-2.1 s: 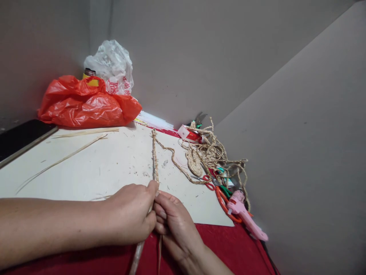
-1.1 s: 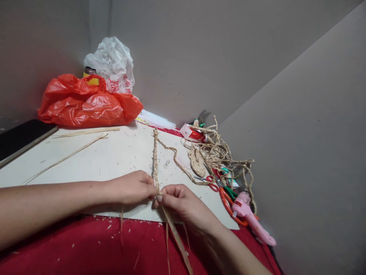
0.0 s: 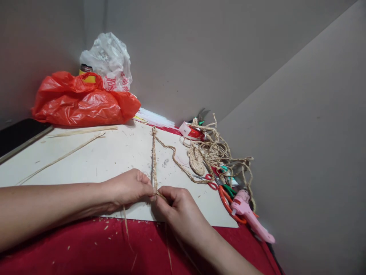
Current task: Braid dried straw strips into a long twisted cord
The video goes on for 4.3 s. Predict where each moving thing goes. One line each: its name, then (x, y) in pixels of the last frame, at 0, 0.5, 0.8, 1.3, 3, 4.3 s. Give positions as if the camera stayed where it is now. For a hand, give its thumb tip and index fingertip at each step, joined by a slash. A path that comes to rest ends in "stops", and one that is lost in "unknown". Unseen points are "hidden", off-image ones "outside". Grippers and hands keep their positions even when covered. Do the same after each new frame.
braided straw cord: (154, 169) (153, 170) (153, 170) (154, 172) (151, 173) (156, 180)
right hand: (154, 196)/(164, 211) (160, 198)/(167, 213) (152, 196)/(146, 214) (144, 226)/(147, 239) (152, 194)/(151, 208) (160, 209)/(165, 222)

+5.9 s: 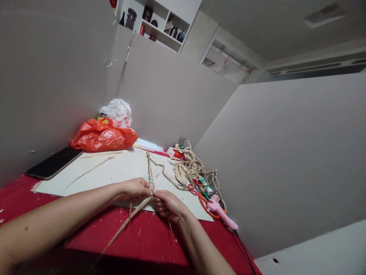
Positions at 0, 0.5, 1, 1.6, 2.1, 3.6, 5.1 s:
long dried straw strip: (88, 171) (88, 171) (88, 171) (88, 171) (88, 171) (115, 172) (167, 217)
left hand: (156, 197)/(149, 198) (150, 195)/(147, 201) (147, 214)/(149, 215) (156, 197)/(152, 200) (158, 192)/(152, 200) unknown
right hand: (152, 191)/(160, 201) (152, 192)/(155, 200) (151, 195)/(157, 204) (155, 194)/(156, 203) (153, 198)/(151, 206) (115, 155)/(114, 152) (154, 205)/(155, 223)

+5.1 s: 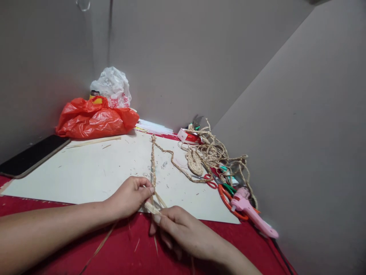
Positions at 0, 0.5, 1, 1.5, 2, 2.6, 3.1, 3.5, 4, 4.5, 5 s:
long dried straw strip: (172, 233) (155, 240) (160, 240) (117, 244) (116, 243) (119, 235) (119, 239) (123, 237) (124, 241) (160, 248) (181, 246)
left hand: (158, 188)/(153, 196) (156, 187)/(152, 196) (155, 183)/(151, 193) (155, 183)/(150, 191) (155, 187)/(151, 194) (151, 182)/(148, 188) (155, 186)/(149, 193) (153, 184)/(149, 191) (155, 181)/(150, 188) (157, 186)/(150, 195) (155, 187)/(150, 199)
right hand: (153, 214)/(154, 237) (146, 204)/(146, 212) (155, 200)/(154, 201) (150, 196)/(155, 197) (156, 205)/(156, 212) (192, 182)/(195, 194) (156, 199)/(153, 199) (162, 188)/(159, 189) (155, 202)/(154, 218) (179, 194)/(176, 200) (163, 197)/(163, 205)

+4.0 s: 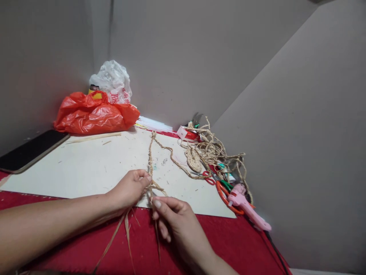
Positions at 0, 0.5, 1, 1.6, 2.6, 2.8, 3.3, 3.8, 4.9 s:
long dried straw strip: (128, 235) (166, 241) (185, 239) (182, 243) (177, 236) (188, 238) (189, 235) (188, 230) (195, 225)
left hand: (157, 177)/(151, 184) (159, 182)/(151, 191) (157, 183)/(152, 195) stops
right hand: (157, 197)/(156, 213) (181, 189)/(178, 195) (166, 193)/(164, 200) (159, 190)/(160, 198) (162, 192)/(159, 194) (169, 186)/(167, 187) (172, 184)/(170, 187) (171, 182)/(166, 191) (180, 174)/(176, 181)

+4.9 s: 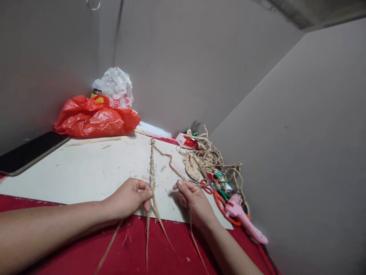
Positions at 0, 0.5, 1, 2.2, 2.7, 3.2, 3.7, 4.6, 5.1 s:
long dried straw strip: (193, 235) (196, 234) (190, 240) (190, 244) (190, 242) (189, 250) (174, 243) (182, 243) (167, 247)
right hand: (179, 182)/(174, 189) (175, 186)/(174, 186) (166, 195)/(164, 194) (173, 187)/(172, 182) (175, 189)/(176, 188) (165, 199)/(164, 197) (156, 193)/(158, 198) (158, 192)/(161, 203) (153, 201)/(153, 216)

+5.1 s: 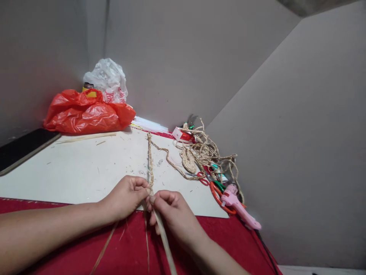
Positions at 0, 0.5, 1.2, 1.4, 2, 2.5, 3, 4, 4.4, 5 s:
long dried straw strip: (165, 240) (148, 236) (135, 234) (134, 235) (135, 238) (137, 245) (136, 265) (177, 242) (181, 246) (169, 252)
left hand: (153, 192)/(150, 195) (153, 189)/(147, 193) (150, 188)/(146, 181) (150, 189)/(146, 185) (147, 190)/(149, 192) (141, 194)/(150, 193) (149, 222)/(165, 191) (151, 197)/(148, 207) (155, 195)/(146, 205) (152, 198)/(149, 210)
right hand: (149, 196)/(150, 211) (142, 198)/(139, 206) (148, 182)/(143, 193) (147, 184)/(148, 201) (147, 188)/(149, 201) (146, 193)/(150, 207) (146, 196)/(151, 207) (151, 199)/(154, 211) (153, 199)/(158, 214) (150, 195)/(146, 210)

